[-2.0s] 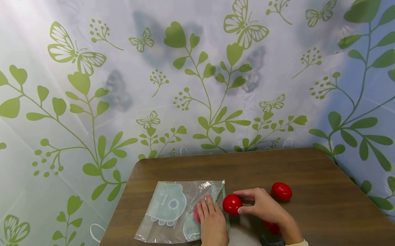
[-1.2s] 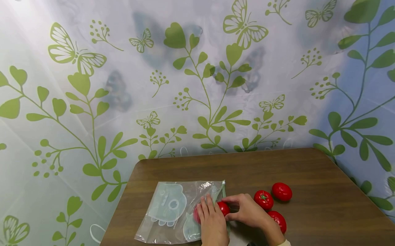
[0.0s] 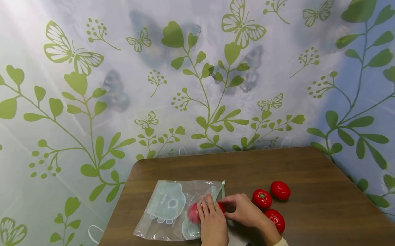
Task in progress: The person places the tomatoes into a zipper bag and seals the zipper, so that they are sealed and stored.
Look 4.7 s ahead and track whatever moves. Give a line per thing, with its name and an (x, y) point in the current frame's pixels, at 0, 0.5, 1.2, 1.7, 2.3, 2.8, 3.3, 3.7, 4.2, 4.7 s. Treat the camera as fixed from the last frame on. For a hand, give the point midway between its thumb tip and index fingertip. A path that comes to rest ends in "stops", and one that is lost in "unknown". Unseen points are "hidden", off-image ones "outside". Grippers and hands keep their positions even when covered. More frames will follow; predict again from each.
red tomato: (195, 213) (188, 215) stops
red tomato: (219, 208) (210, 212) (197, 217) stops
right hand: (221, 210) (215, 213) (221, 211) (241, 206) (265, 206) (283, 210) (296, 215) (294, 219) (287, 219) (284, 220)

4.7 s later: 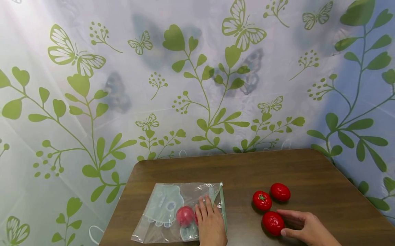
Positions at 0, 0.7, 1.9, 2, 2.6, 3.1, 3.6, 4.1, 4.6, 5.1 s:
red tomato: (273, 223) (275, 222) (266, 213) (265, 213) (252, 203) (241, 201) (230, 202) (224, 203) (221, 205) (220, 205)
right hand: (283, 222) (285, 221) (277, 214) (275, 212) (260, 202) (249, 199) (236, 200) (229, 203) (224, 204) (223, 205)

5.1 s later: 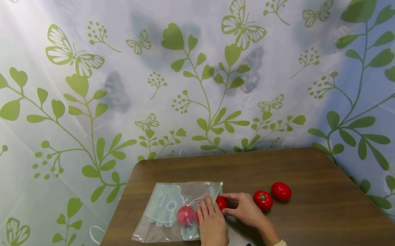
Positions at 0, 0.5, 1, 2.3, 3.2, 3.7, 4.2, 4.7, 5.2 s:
red tomato: (220, 204) (220, 204) (218, 203) (201, 202) stops
left hand: (223, 220) (223, 220) (223, 220) (219, 213) (218, 214) stops
right hand: (224, 205) (226, 204) (223, 203) (211, 202) (230, 201) (262, 195) (284, 194) (300, 194) (303, 192)

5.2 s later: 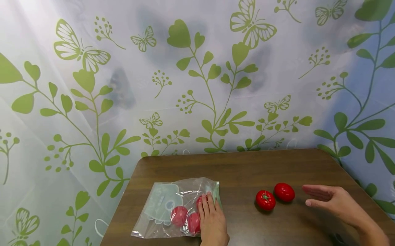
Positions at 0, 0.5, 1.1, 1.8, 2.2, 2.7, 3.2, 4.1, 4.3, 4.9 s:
red tomato: (285, 192) (285, 192) (284, 191) (290, 194) (284, 194) (266, 198) (243, 197) (225, 202) (223, 203) (219, 202)
right hand: (309, 195) (298, 192) (291, 192) (298, 194) (293, 195) (273, 196) (249, 194) (230, 200) (228, 202) (222, 203)

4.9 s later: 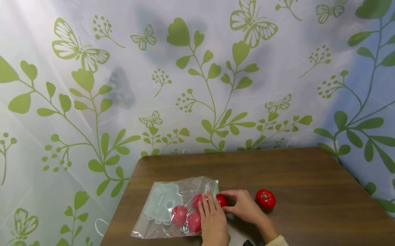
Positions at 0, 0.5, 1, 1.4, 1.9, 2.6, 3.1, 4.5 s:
red tomato: (199, 202) (196, 201) (196, 200) (193, 199) (191, 198) stops
red tomato: (220, 202) (217, 202) (216, 202) (211, 204) hidden hidden hidden hidden
right hand: (222, 202) (221, 202) (221, 202) (218, 202) (217, 202) (234, 200) (260, 197) (284, 199)

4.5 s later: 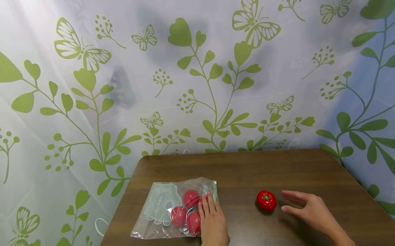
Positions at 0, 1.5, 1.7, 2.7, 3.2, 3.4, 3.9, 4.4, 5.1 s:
red tomato: (191, 198) (191, 198) (191, 198) (191, 198) (191, 198) (190, 197) (188, 196) (185, 194) (183, 193)
red tomato with green stem: (266, 201) (266, 201) (265, 201) (232, 204) (224, 206) (223, 207) (221, 206) (215, 205) hidden
right hand: (285, 202) (274, 202) (273, 201) (238, 204) (230, 207) (228, 207) (224, 208) (219, 208) (219, 208)

